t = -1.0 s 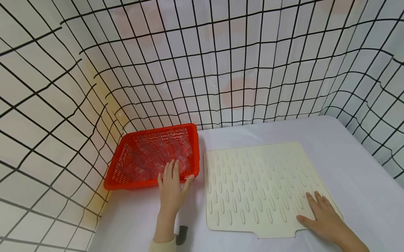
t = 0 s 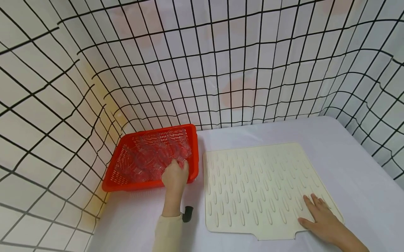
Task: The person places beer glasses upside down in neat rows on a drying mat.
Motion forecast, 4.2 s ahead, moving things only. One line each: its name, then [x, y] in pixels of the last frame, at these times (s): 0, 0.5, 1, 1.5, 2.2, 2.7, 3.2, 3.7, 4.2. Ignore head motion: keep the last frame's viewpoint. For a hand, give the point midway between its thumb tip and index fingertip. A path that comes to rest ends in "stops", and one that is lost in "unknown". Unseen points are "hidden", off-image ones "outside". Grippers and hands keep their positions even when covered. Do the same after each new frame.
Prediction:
clear beer mug with handle: [173, 157] [173, 156] [173, 156] [174, 158] [169, 158] [169, 152] [175, 151] [183, 151] [194, 153]
left hand: [186, 165] [189, 162] [184, 161] [176, 159] [168, 156] [168, 154] [172, 155] [178, 155] [186, 158]

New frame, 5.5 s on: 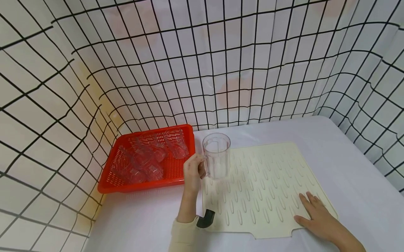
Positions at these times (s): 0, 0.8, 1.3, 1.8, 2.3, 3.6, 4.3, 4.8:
clear beer mug with handle: [217, 156] [234, 160] [244, 165] [250, 167] [254, 168] [257, 170] [267, 178] [270, 182]
left hand: [203, 162] [218, 165] [227, 168] [232, 170] [237, 171] [239, 173] [249, 182] [253, 187]
right hand: [299, 204] [299, 204] [300, 204] [300, 202] [292, 190] [269, 181] [274, 182] [276, 172]

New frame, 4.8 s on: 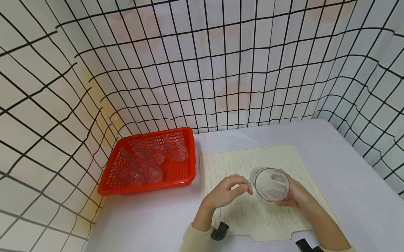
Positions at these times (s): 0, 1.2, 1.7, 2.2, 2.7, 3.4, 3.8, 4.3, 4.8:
clear beer mug with handle: [269, 184] [267, 188] [265, 192] [263, 189] [265, 188] [264, 189] [265, 190] [266, 190] [268, 183]
left hand: [252, 189] [252, 196] [250, 199] [243, 179] [241, 175] [242, 177] [244, 179] [244, 179] [248, 176]
right hand: [275, 174] [263, 172] [263, 172] [264, 171] [270, 168] [269, 171] [270, 177] [270, 179] [274, 176]

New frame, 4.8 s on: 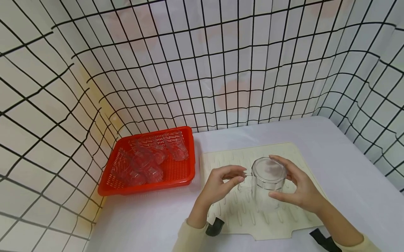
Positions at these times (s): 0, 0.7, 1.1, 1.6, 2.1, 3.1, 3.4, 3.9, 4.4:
clear beer mug with handle: [268, 182] [274, 170] [278, 162] [283, 153] [284, 148] stops
left hand: [247, 175] [255, 162] [259, 154] [265, 145] [269, 141] [270, 140] [270, 139] [268, 139] [256, 145]
right hand: [273, 175] [279, 162] [283, 153] [288, 144] [291, 139] [291, 140] [291, 139] [293, 142] [302, 150]

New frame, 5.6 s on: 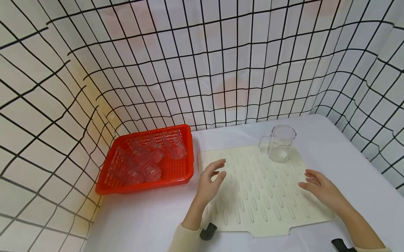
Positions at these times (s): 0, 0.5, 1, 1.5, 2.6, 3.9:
clear beer mug with handle: [148, 168] [148, 168] [148, 168] [147, 165] [149, 165] [143, 159]
left hand: [227, 165] [187, 166] [153, 168] [155, 170] [150, 171] [138, 165]
right hand: [305, 176] [306, 184] [302, 194] [301, 197] stops

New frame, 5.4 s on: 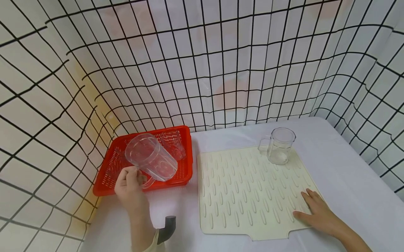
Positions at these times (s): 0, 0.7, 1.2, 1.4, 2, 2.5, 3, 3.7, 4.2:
clear beer mug with handle: [152, 158] [180, 159] [201, 162] [208, 163] [230, 166] [242, 170] [248, 173] [253, 176] [255, 175]
left hand: [140, 168] [166, 168] [187, 168] [193, 168] [214, 168] [226, 169] [233, 172] [238, 174] [239, 172]

